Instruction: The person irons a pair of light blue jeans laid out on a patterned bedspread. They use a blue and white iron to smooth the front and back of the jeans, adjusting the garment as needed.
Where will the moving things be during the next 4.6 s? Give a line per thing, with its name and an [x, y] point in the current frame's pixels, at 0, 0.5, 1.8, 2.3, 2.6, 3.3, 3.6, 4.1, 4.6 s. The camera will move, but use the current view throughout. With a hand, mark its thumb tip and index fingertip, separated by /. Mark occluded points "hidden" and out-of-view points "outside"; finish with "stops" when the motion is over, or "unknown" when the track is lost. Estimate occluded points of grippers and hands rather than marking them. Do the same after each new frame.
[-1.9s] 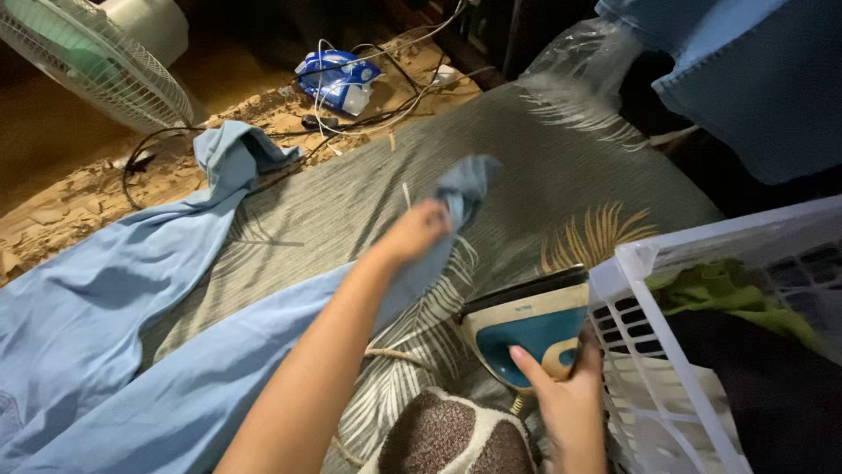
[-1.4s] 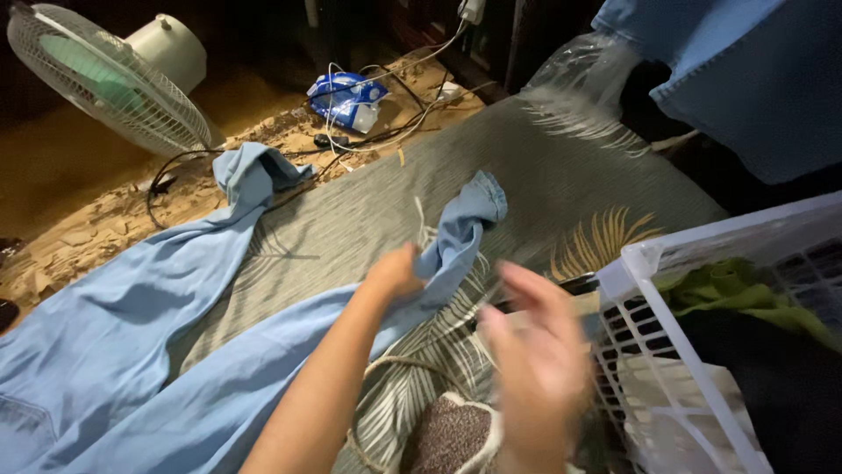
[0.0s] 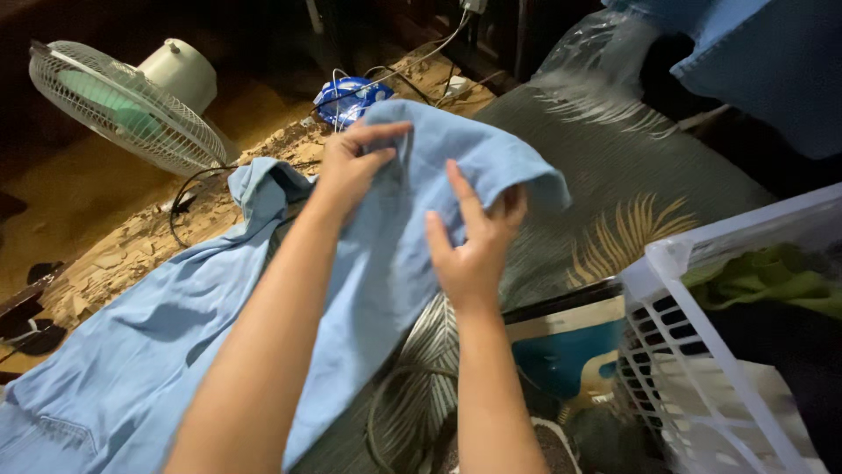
light blue jeans: [184, 355] [244, 354] [286, 328] [302, 322] [316, 314] [305, 317] [231, 359] [223, 404] [209, 404]
left hand: [391, 168]/[403, 138] [432, 202]/[409, 186] [471, 223]/[470, 188] [515, 270]/[522, 230] [499, 230]/[527, 204] [514, 242]/[528, 211] [347, 308]/[347, 264] outside outside
right hand: [434, 228]/[457, 184] [438, 257]/[467, 246] [483, 213]/[532, 197] [471, 218]/[509, 198] [472, 209]/[489, 187] [448, 198]/[469, 172] [379, 225]/[390, 204] [278, 410]/[255, 374] outside

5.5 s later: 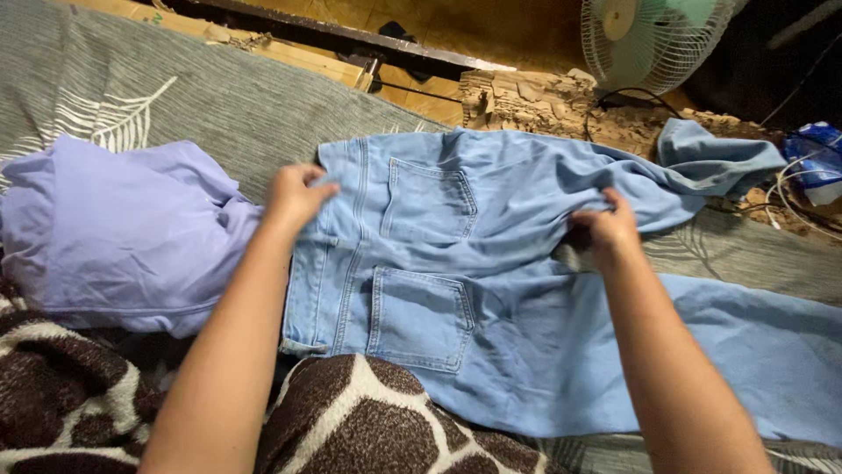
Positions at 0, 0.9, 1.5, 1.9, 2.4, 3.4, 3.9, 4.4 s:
light blue jeans: [526, 283] [536, 268] stops
blue and white iron: outside outside outside outside outside outside [459, 356] [377, 317]
left hand: [338, 188]/[321, 176] [388, 303]/[391, 244] [320, 361]/[362, 317] [327, 334]/[349, 305] [587, 390]/[619, 348] [478, 342]/[485, 308] [341, 285]/[324, 244] [307, 290]/[303, 242]
right hand: [573, 217]/[598, 187] [591, 304]/[628, 263] [477, 406]/[457, 371] [500, 436]/[486, 385] outside outside [459, 347]/[456, 303] [371, 309]/[359, 267]

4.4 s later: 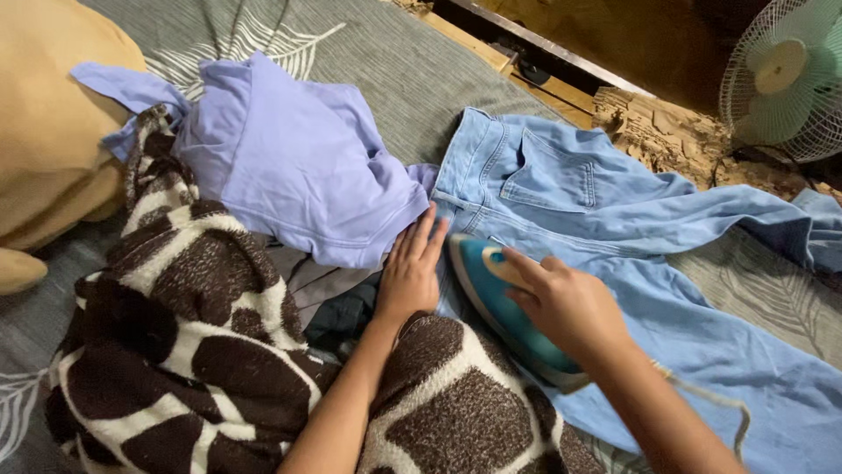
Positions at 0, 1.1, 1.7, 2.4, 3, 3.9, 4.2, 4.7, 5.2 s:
blue and white iron: [513, 305] [557, 369] [559, 307] [556, 300] [589, 360] [605, 384] [595, 338] [628, 402] [633, 343]
left hand: [430, 260]/[442, 214] [429, 265]/[457, 225] [488, 305]/[490, 239] [484, 328]/[482, 222] [490, 286]/[485, 226] [492, 298]/[493, 235] [491, 295]/[493, 236] [505, 271]/[508, 219] [533, 305]/[548, 223]
right hand: [508, 296]/[504, 253] [552, 356]/[561, 312] [551, 280]/[560, 246] [554, 283]/[561, 246] [581, 336]/[584, 296] [602, 360]/[611, 322] [594, 320]/[608, 285] [625, 372]/[635, 336] [633, 314]/[653, 288]

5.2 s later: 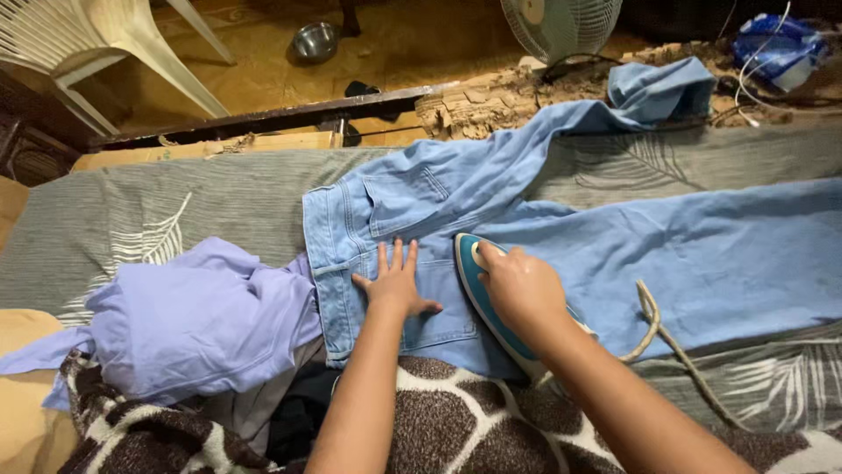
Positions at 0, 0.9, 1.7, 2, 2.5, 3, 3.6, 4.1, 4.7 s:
blue and white iron: [503, 300] [488, 285] [489, 274] [513, 300] [520, 281] [555, 350] [561, 313] [563, 268] [624, 349]
left hand: [440, 314]/[412, 242] [435, 324]/[390, 234] [431, 323]/[387, 232] [430, 326]/[400, 235] [433, 326]/[439, 239] [430, 323]/[445, 244] [467, 312]/[449, 246] [504, 283]/[488, 241] [513, 278]/[492, 234]
right hand: [483, 279]/[485, 248] [475, 282]/[465, 246] [475, 256]/[469, 228] [497, 279]/[494, 246] [501, 253]/[511, 228] [541, 334]/[534, 295] [542, 279]/[549, 263] [548, 235]/[557, 219] [602, 314]/[605, 285]

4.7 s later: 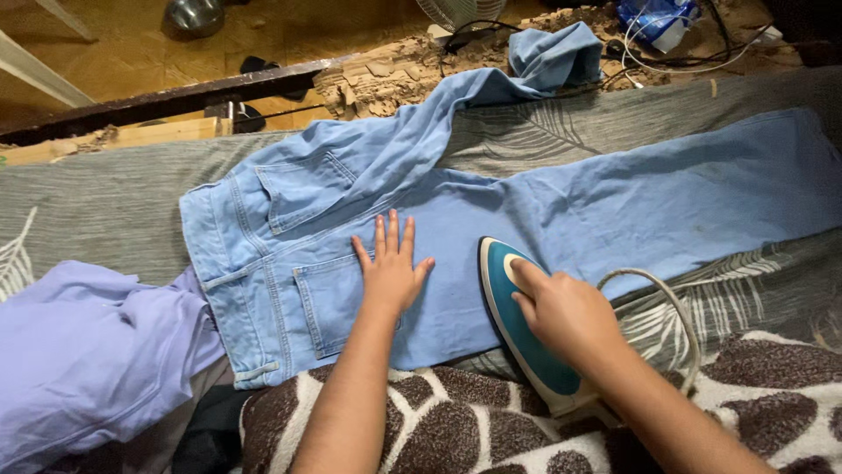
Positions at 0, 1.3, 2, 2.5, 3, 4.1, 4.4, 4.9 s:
blue and white iron: [533, 323] [526, 240] outside outside [672, 251] [564, 225] [612, 274] [587, 187]
left hand: [433, 260]/[408, 217] [453, 267]/[434, 219] [602, 323]/[595, 271] [689, 336]/[685, 330] [515, 270]/[500, 226] [498, 266]/[474, 224] stops
right hand: [512, 291]/[514, 261] [512, 207]/[518, 180] outside outside [667, 245]/[700, 201] [577, 212]/[568, 169] [625, 265]/[620, 217] [600, 173]/[594, 124]

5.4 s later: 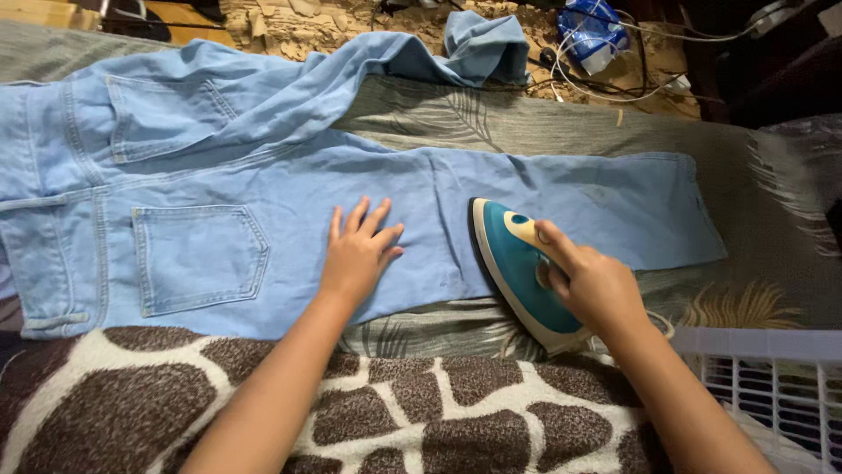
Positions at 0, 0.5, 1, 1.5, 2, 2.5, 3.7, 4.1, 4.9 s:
blue and white iron: [529, 274] [509, 275] [485, 255] [455, 215] [461, 270] [449, 213] [569, 274] [567, 233] [607, 253]
left hand: [400, 254]/[399, 232] [388, 248]/[387, 238] [394, 253]/[385, 226] [388, 256]/[379, 213] [392, 250]/[374, 210] [392, 253]/[379, 213] [465, 240]/[456, 192] [461, 240]/[454, 194] [515, 245]/[511, 195]
right hand: [542, 267]/[540, 222] [521, 265]/[516, 223] [489, 238]/[491, 208] [456, 188]/[462, 156] [465, 254]/[466, 220] [454, 187]/[459, 153] [579, 259]/[594, 223] [577, 214]/[591, 185] [620, 240]/[636, 209]

